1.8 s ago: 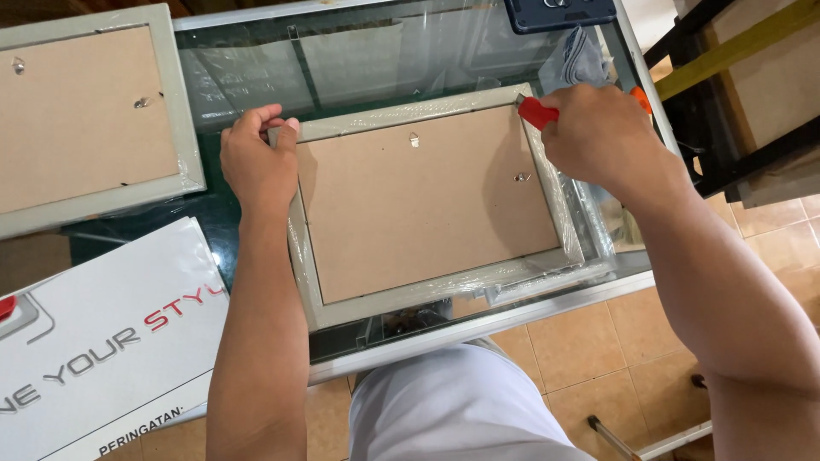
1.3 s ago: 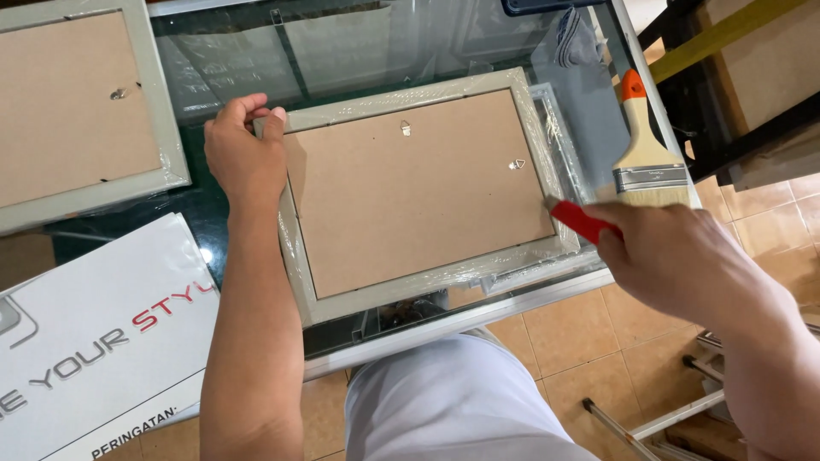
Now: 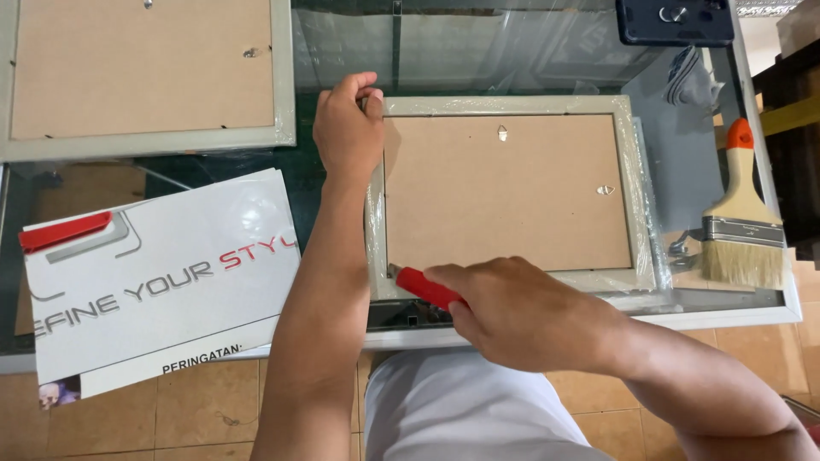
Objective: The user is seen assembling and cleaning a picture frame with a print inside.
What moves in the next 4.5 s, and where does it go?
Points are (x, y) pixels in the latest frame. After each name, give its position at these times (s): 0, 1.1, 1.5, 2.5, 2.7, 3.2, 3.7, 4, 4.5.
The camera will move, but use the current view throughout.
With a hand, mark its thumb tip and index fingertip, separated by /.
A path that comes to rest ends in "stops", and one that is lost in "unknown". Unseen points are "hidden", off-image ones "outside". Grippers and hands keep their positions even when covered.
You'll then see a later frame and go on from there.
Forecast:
red utility knife: (433, 291) (694, 266) (564, 160) (691, 124) (673, 132) (656, 152) (646, 237) (438, 144) (438, 293)
right hand: (457, 298)/(428, 265) (727, 266)/(678, 263) (592, 162)/(558, 150) (723, 129)/(692, 119) (704, 151)/(682, 121) (676, 175)/(660, 148) (650, 254)/(642, 219) (456, 159)/(442, 131) (464, 301)/(432, 275)

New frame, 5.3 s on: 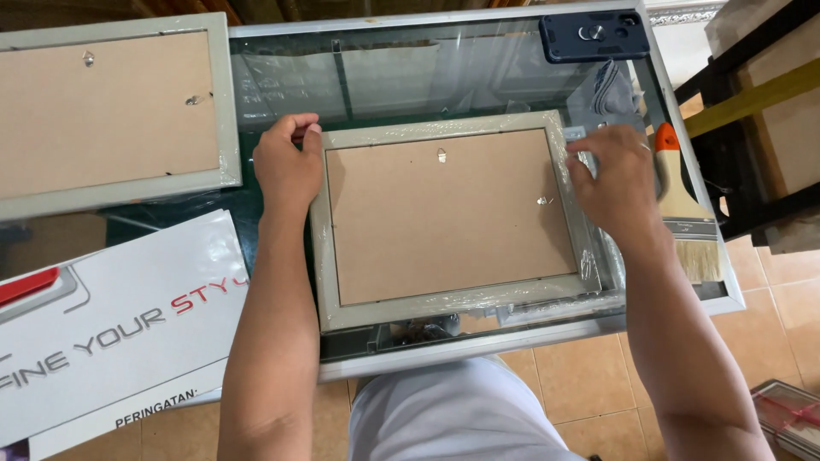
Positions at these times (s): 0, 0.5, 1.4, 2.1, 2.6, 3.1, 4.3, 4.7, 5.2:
red utility knife: (502, 214) (609, 149) stops
left hand: (315, 127)/(314, 119) (365, 151)/(364, 146) (322, 139)/(315, 132) (331, 231)/(316, 226) (385, 302)/(380, 299) (388, 307)/(375, 305) (346, 191)/(338, 185) (365, 145)/(362, 138) (362, 150)/(360, 148)
right hand: (575, 164)/(572, 148) (503, 137)/(504, 131) (548, 125)/(548, 121) (559, 195)/(558, 184) (537, 280)/(537, 275) (528, 308)/(538, 278) (539, 168)/(542, 161) (501, 135)/(502, 129) (505, 135)/(499, 134)

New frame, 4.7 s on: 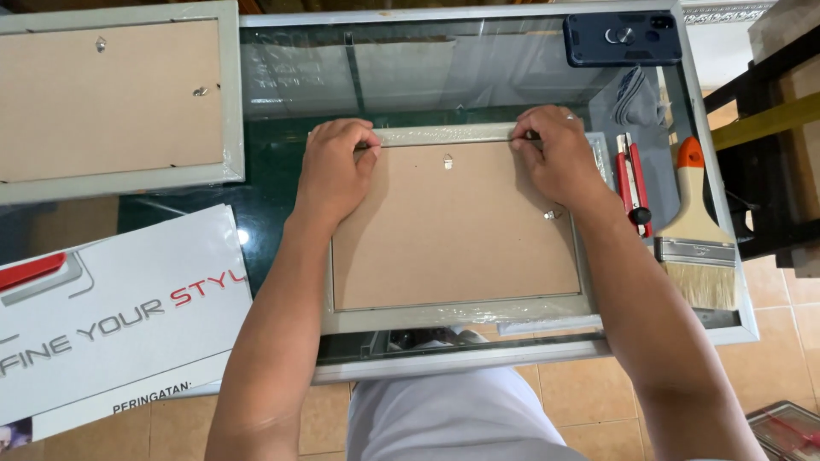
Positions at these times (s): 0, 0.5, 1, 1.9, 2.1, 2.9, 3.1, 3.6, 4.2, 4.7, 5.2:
brown backing board with hangers: (452, 223) (452, 223) (452, 223) (452, 223) (452, 223) (452, 223) (452, 223) (452, 223) (452, 223) (462, 220) (481, 196)
left hand: (375, 152)/(372, 145) (372, 157)/(370, 155) (374, 186)/(372, 180) (397, 342)/(375, 314) (395, 343)/(371, 314) (357, 193)/(348, 180) (373, 153)/(367, 149) (376, 153)/(368, 154) (379, 153)/(372, 151) (377, 150)/(370, 150) (286, 101)/(298, 102)
right hand: (517, 149)/(518, 143) (521, 148)/(515, 147) (538, 187)/(529, 175) (525, 329)/(545, 301) (533, 325)/(552, 294) (539, 176)/(541, 159) (513, 145)/(513, 138) (513, 145)/(510, 144) (566, 217)/(570, 218) (574, 203)/(576, 204) (603, 183)/(598, 145)

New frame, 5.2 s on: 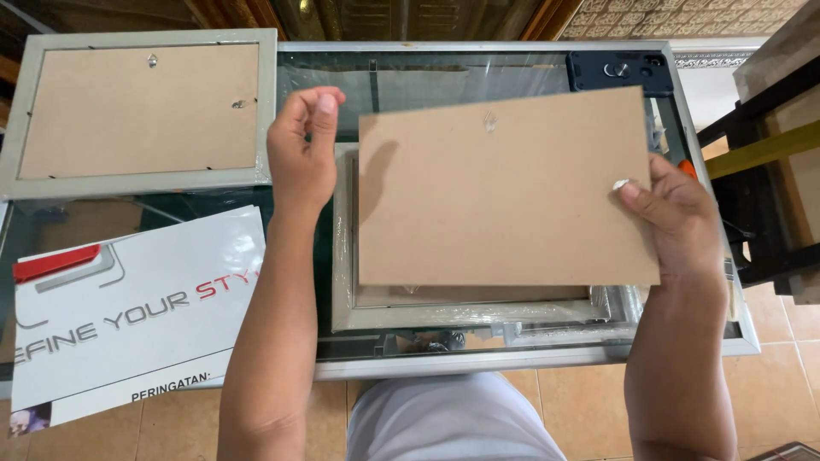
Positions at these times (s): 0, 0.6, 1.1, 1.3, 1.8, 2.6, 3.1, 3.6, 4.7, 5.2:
brown backing board with hangers: (506, 192) (525, 30) (507, 0) outside (455, 67) (461, 72) stops
left hand: (332, 98)/(340, 101) (354, 5)/(339, 12) (387, 11)/(366, 14) (441, 155)/(457, 129) (448, 174)/(470, 165) (444, 116)/(431, 100) (409, 113)/(389, 71) (394, 99)/(370, 43) (410, 281)/(373, 210) (409, 282)/(372, 211)
right hand: (621, 185)/(616, 153) (752, 14)/outside unknown

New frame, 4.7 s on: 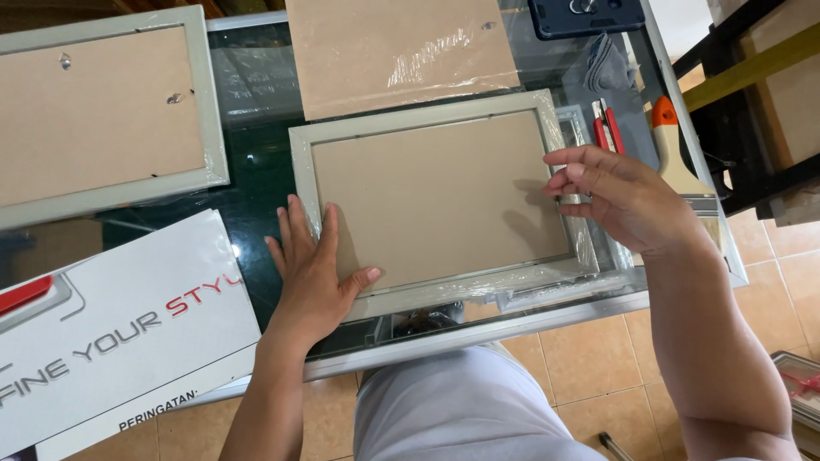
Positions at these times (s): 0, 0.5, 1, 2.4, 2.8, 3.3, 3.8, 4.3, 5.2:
plain beige cardboard sheet: (438, 201) (438, 201) (438, 201) (630, 410) hidden hidden hidden hidden hidden
paintbrush with orange-tipped handle: (675, 166) (675, 166) (675, 166) (675, 166) (675, 166) (675, 166) (675, 166) (675, 166) (425, 131)
left hand: (379, 271)/(330, 203) (378, 271)/(329, 204) (378, 273)/(328, 204) (373, 252)/(308, 205) (373, 251)/(306, 206) (374, 251)/(310, 205) (372, 245)/(310, 198) (360, 244)/(309, 205) (401, 316)/(320, 233)
right hand: (578, 168)/(552, 160) (563, 166)/(552, 152) (544, 170)/(535, 163) outside/(620, 456) (542, 328)/(537, 321) (579, 301)/(580, 294) (641, 309)/(655, 304) (766, 238)/(795, 223) (389, 141)/(384, 106)

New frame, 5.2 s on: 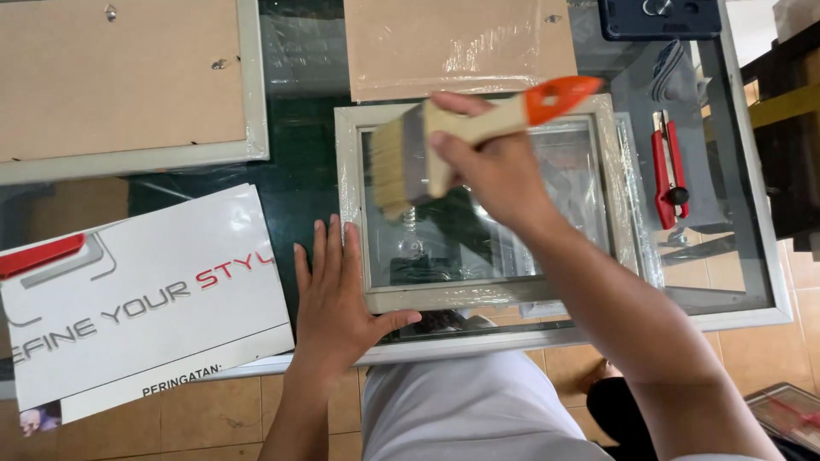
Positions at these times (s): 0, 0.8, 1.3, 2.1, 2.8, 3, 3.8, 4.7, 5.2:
paintbrush with orange-tipped handle: (471, 132) (565, 119) (427, 299) (691, 212) (599, 169) (681, 150) (706, 121) (635, 56) (521, 112)
left hand: (420, 320)/(346, 224) (421, 316)/(332, 223) (419, 313)/(330, 221) (417, 315)/(340, 223) (345, 197)/(348, 147) (352, 193)/(348, 148) (411, 190)/(388, 113) (621, 67)/(638, 41) (522, 138)/(512, 106)
right hand: (434, 139)/(432, 100) (518, 132)/(526, 75) (423, 324)/(382, 295) (646, 217)/(644, 175) (565, 177)/(559, 143) (649, 164)/(657, 131) (670, 144)/(696, 114) (581, 270)/(583, 274) (580, 271)/(581, 273)

